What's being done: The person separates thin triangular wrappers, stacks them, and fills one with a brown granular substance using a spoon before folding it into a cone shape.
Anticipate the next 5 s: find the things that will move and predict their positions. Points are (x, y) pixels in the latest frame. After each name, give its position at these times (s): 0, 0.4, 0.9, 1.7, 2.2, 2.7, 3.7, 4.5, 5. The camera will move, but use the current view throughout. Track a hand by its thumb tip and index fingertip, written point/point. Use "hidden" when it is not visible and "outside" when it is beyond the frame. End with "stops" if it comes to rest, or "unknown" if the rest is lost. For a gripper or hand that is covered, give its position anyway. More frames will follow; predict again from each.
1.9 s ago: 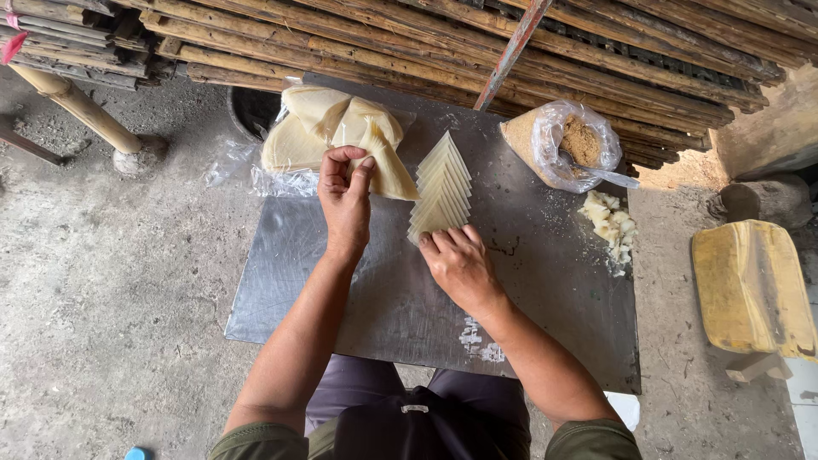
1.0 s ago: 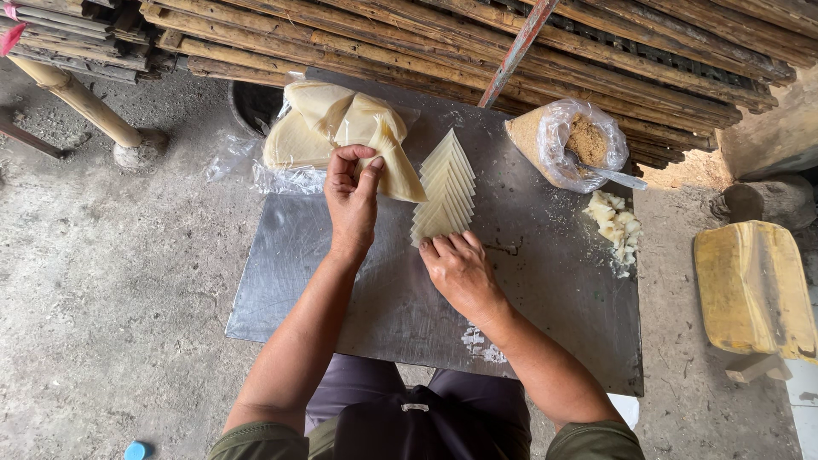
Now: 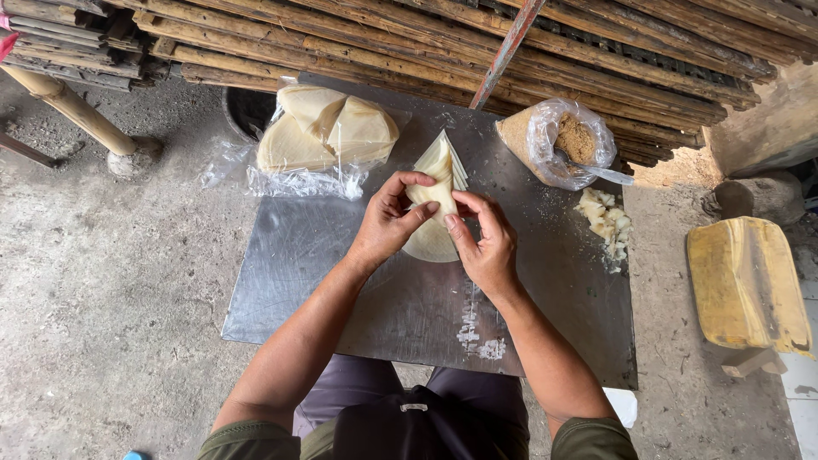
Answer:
bunch of thin triangular wrappers: (435, 189) (431, 187) (436, 202) (430, 264) (403, 279) (356, 272) (358, 278) stops
thin triangular wrapper: hidden hidden hidden (455, 293) (433, 297) (487, 224) (420, 250) (422, 249) (419, 259)
left hand: (435, 207)/(431, 183) (436, 205)/(427, 186) (443, 214)/(441, 199) (436, 300)/(433, 294) (403, 305)/(401, 303) (337, 287)/(337, 288) (343, 291)/(344, 291) (345, 292)/(344, 293) (350, 294)/(350, 295)
right hand: (449, 216)/(458, 193) (448, 214)/(454, 193) (460, 226)/(463, 218) (462, 304)/(461, 296) (437, 311)/(435, 305) (495, 239)/(494, 226) (418, 276)/(412, 265) (417, 275)/(412, 267) (405, 281)/(409, 261)

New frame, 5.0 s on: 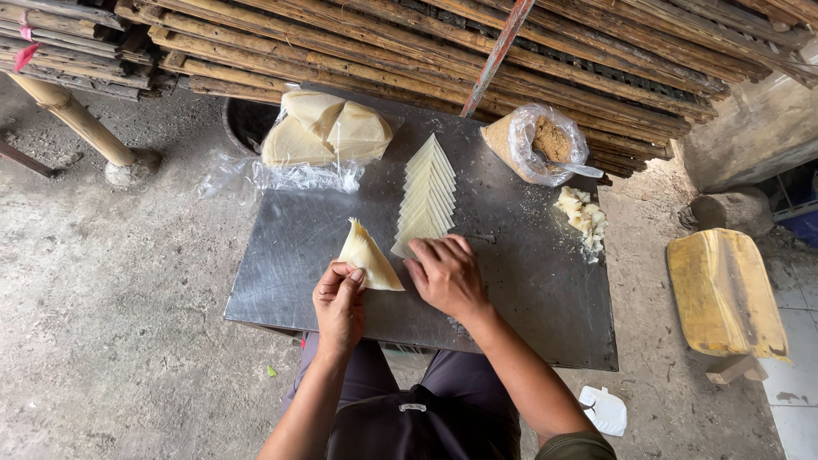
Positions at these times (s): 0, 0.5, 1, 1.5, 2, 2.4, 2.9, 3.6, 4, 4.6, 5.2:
bunch of thin triangular wrappers: (367, 259) (374, 247) (367, 255) (367, 255) (368, 255) (367, 255) (390, 264) (414, 280) (410, 285) (409, 281) (400, 285)
thin triangular wrapper: hidden hidden (456, 212) (418, 232) (420, 237) (420, 238) (438, 269) stops
left hand: (356, 273)/(356, 273) (380, 273)/(384, 266) (366, 268)/(363, 262) (366, 269)/(362, 264) (368, 269)/(364, 264) (364, 268)/(361, 261) (383, 277)/(381, 267) (416, 308)/(406, 285) (413, 314)/(405, 293) (412, 313)/(404, 291) (395, 308)/(384, 295)
right hand: (407, 258)/(411, 240) (398, 272)/(398, 261) (455, 229)/(453, 218) (417, 258)/(412, 246) (416, 264)/(411, 255) (416, 264)/(415, 256) (438, 304)/(444, 286) (433, 317)/(437, 298) (434, 318)/(434, 310) (431, 313)/(430, 303) (442, 293)/(442, 289)

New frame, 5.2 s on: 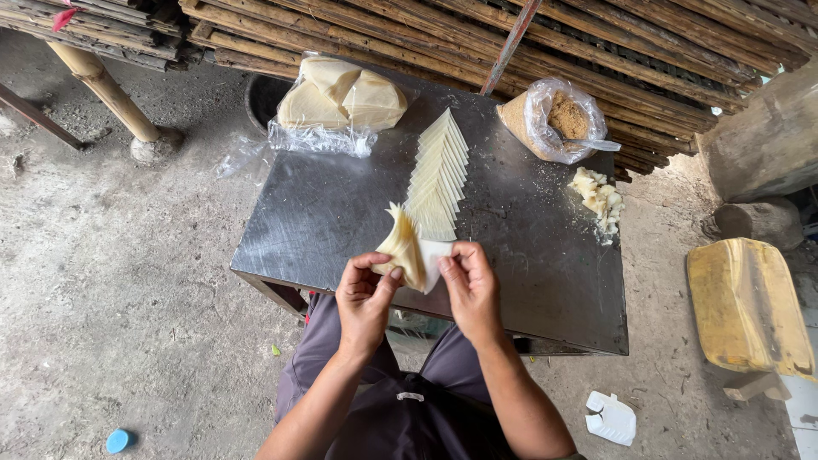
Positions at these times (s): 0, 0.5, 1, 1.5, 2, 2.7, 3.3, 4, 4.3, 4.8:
bunch of thin triangular wrappers: (403, 250) (356, 251) (356, 251) (365, 252) (390, 250) (378, 258) (347, 254) (354, 254) (374, 254) (383, 253)
thin triangular wrapper: (435, 259) (424, 211) (419, 220) (418, 228) (418, 228) (418, 228) hidden hidden hidden hidden
thin triangular wrapper: hidden hidden hidden hidden hidden (427, 261) (417, 226) (416, 227) (415, 235) (415, 235)
left hand: (396, 273)/(387, 259) (348, 271)/(335, 258) (349, 272)/(337, 259) (359, 271)/(348, 257) (399, 278)/(387, 260) (375, 276)/(363, 264) (346, 272)/(331, 262) (351, 273)/(338, 262) (378, 277)/(366, 260) (387, 281)/(377, 263)
right hand: (443, 260)/(444, 257) (426, 231)/(421, 217) (412, 249)/(407, 234) (416, 238)/(416, 222) (411, 277)/(412, 263) (444, 255)/(442, 245) (425, 248)/(419, 233) (408, 252)/(410, 231) (396, 293)/(398, 271) (398, 289)/(404, 265)

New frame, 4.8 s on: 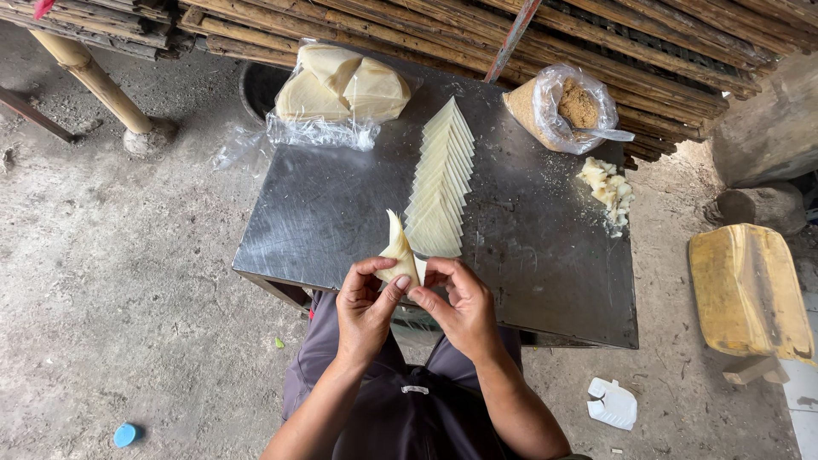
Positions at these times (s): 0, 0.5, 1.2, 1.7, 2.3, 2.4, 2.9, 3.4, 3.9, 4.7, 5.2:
bunch of thin triangular wrappers: (397, 254) (362, 254) (366, 258) (374, 258) (402, 254) (403, 255) (401, 256) (397, 262) (359, 258) (362, 260) (368, 261)
thin triangular wrapper: (421, 268) (471, 206) (429, 232) (431, 241) (431, 241) (431, 241) (431, 241) (431, 241) (431, 241) hidden hidden
thin triangular wrapper: hidden hidden hidden hidden hidden hidden hidden (418, 275) (468, 210) (428, 243) (428, 245)
left hand: (402, 283)/(391, 264) (363, 276)/(349, 262) (366, 276)/(352, 263) (377, 276)/(363, 262) (401, 281)/(398, 257) (404, 285)/(398, 260) (404, 284)/(397, 260) (402, 286)/(394, 266) (363, 277)/(351, 264) (365, 280)/(351, 265) (372, 280)/(359, 266)
right hand: (416, 292)/(421, 267) (467, 227)/(465, 218) (425, 261)/(420, 243) (437, 256)/(437, 239) (411, 293)/(420, 267) (412, 294)/(421, 268) (411, 299)/(418, 271) (421, 291)/(419, 276) (472, 235)/(474, 226) (423, 269)/(419, 253) (419, 273)/(419, 256)

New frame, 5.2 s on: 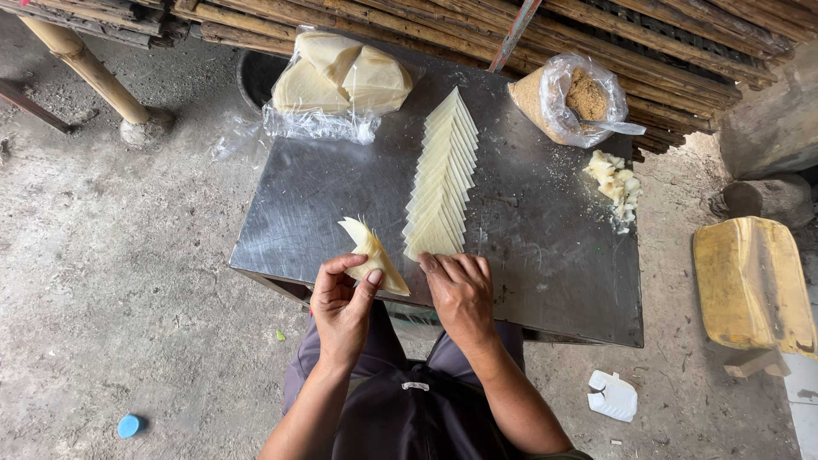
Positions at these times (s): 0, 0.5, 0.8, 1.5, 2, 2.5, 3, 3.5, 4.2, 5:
bunch of thin triangular wrappers: (372, 257) (378, 255) (396, 251) (398, 259) (368, 252) (369, 254) (369, 255) (397, 257) (398, 260) (363, 260)
thin triangular wrapper: hidden hidden hidden (422, 265) (432, 246) (434, 247) (434, 248) (436, 249) (436, 249) hidden
left hand: (375, 276)/(363, 261) (381, 275)/(368, 258) (386, 276)/(389, 255) (397, 283)/(388, 262) (364, 272)/(351, 256) (367, 272)/(355, 257) (367, 273)/(355, 257) (401, 288)/(392, 268) (401, 288)/(393, 271) (356, 277)/(338, 266)
right hand: (424, 269)/(423, 252) (424, 259)/(426, 243) (409, 292)/(415, 261) (425, 277)/(420, 266) (444, 250)/(441, 240) (427, 274)/(423, 256) (423, 277)/(418, 256) (411, 304)/(419, 273) (416, 302)/(419, 273) (433, 271)/(431, 258)

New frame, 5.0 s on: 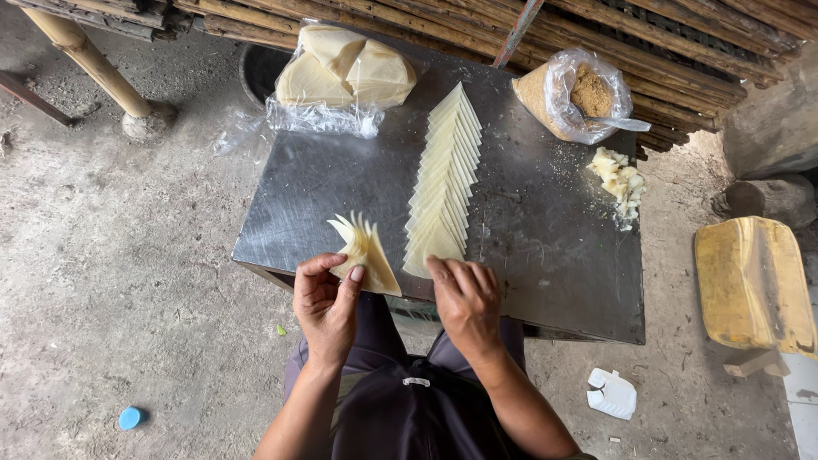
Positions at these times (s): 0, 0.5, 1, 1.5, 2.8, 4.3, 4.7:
bunch of thin triangular wrappers: (364, 256) (359, 261) (363, 260) (410, 266) (371, 265) (359, 205) (359, 205)
left hand: (357, 273)/(339, 261) (357, 273)/(339, 261) (359, 275)/(343, 264) (405, 291)/(404, 277) (354, 275)/(345, 268) (361, 212)/(344, 189) (424, 236)/(421, 204)
right hand: (434, 267)/(432, 255) (422, 281)/(418, 261) (408, 292)/(416, 266) (413, 308)/(428, 272) (423, 285)/(422, 270) (646, 227)/(645, 183) (642, 221)/(619, 191)

